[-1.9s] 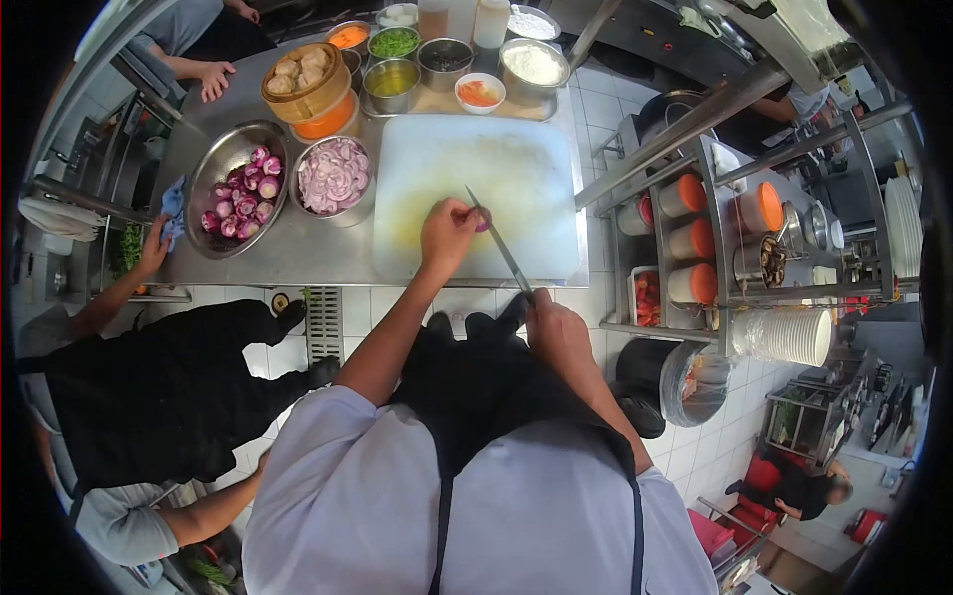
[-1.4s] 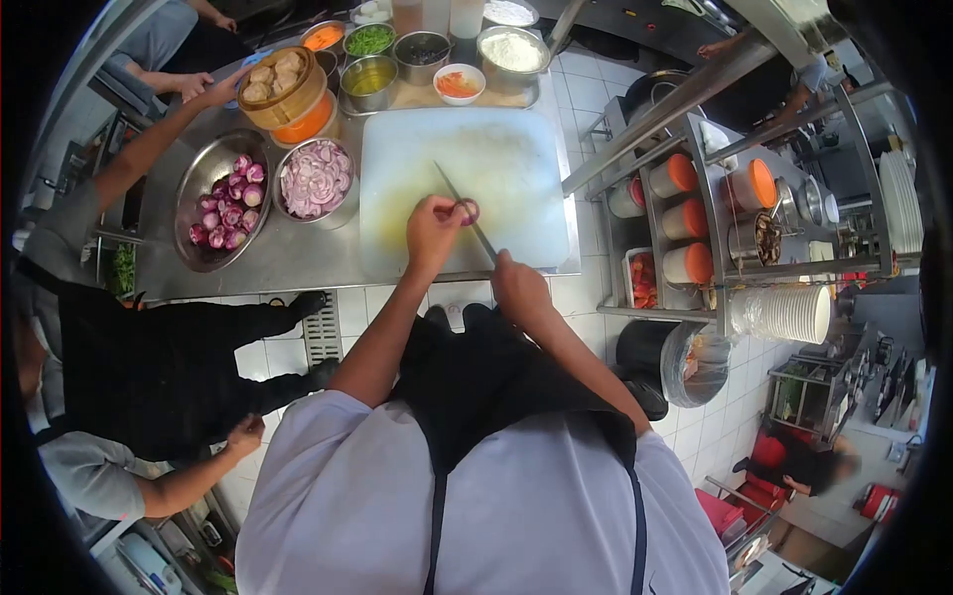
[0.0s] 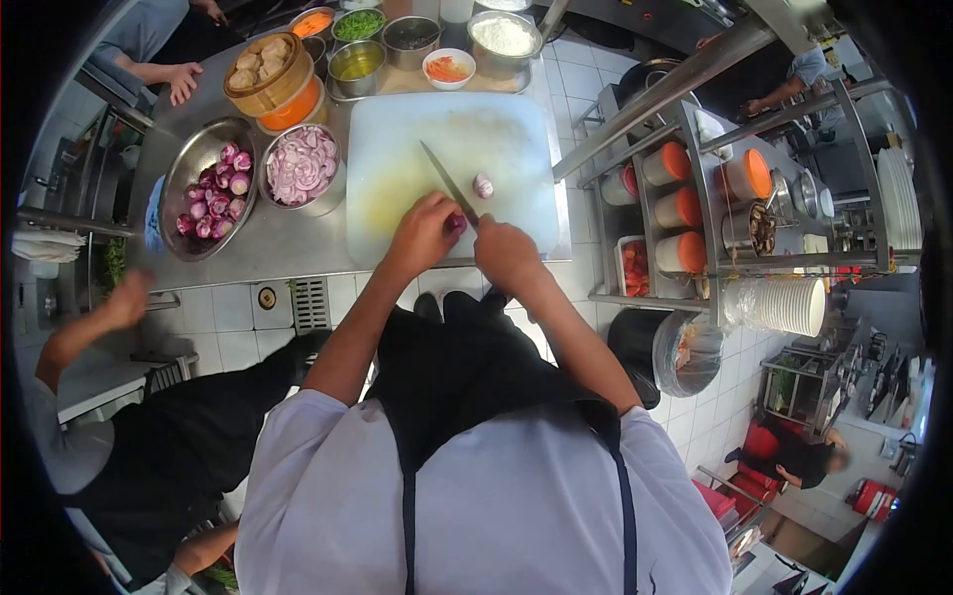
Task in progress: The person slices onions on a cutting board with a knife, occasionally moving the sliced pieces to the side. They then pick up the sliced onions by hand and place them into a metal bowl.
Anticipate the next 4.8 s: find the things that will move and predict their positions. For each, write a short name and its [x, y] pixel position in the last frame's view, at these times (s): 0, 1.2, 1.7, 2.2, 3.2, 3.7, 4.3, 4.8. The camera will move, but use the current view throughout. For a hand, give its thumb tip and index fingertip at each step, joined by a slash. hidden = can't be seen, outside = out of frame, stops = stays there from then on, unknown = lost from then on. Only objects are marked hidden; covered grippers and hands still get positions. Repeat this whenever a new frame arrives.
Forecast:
chef's knife with yellow handle: [454, 190] [446, 186] [448, 192] [444, 189] stops

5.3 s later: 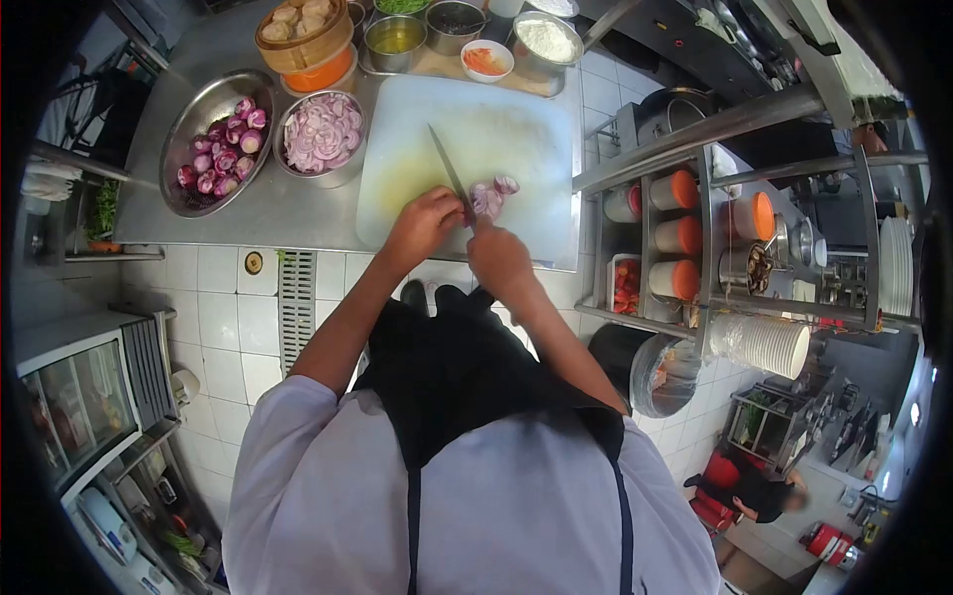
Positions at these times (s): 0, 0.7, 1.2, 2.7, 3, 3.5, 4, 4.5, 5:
chef's knife with yellow handle: [456, 180] [457, 182] [455, 181] [466, 170] [470, 173] [450, 211] [483, 206] [467, 185] [463, 180]
red onion half: [506, 183] [506, 183] [506, 183] [506, 183] [506, 183] [506, 183] [499, 151] [458, 206] [467, 218]
left hand: [457, 216]/[461, 210] [457, 217]/[460, 212] [456, 217]/[459, 209] [458, 224]/[461, 211] [462, 225]/[462, 209] [475, 203]/[476, 191] [508, 162]/[506, 150] [465, 215]/[462, 202] [471, 221]/[468, 212]
right hand: [475, 237]/[484, 231] [481, 236]/[489, 230] [478, 237]/[484, 231] [479, 223]/[487, 215] [487, 225]/[497, 223] [479, 251]/[486, 249] [502, 240]/[507, 240] [488, 238]/[494, 233] [487, 237]/[490, 233]

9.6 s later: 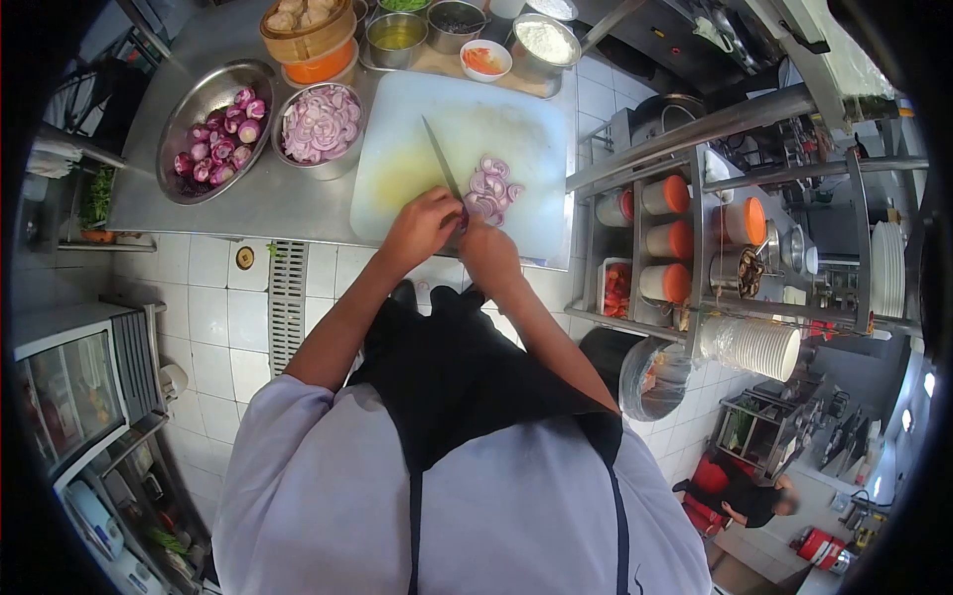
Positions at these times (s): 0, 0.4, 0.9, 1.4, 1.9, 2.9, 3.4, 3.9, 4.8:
chef's knife with yellow handle: [448, 174] [456, 181] [448, 171] [454, 180] [451, 175] [464, 163] [484, 202] [545, 239] [474, 195]
pile of red onion slices: [490, 189] [490, 189] [490, 189] [490, 189] [490, 189] [490, 189] [495, 186] [490, 190] [466, 158]
left hand: [455, 221]/[458, 210] [458, 221]/[458, 212] [455, 222]/[457, 213] [459, 220]/[457, 213] [457, 222]/[456, 212] [453, 209]/[456, 195] [472, 213]/[496, 200] [505, 220]/[494, 157] [475, 141]/[470, 117]
right hand: [468, 236]/[477, 228] [478, 238]/[487, 233] [468, 230]/[477, 224] [478, 235]/[486, 230] [472, 235]/[481, 231] [488, 221]/[502, 216] [518, 242]/[534, 233] [550, 288]/[545, 295] [485, 245]/[488, 237]

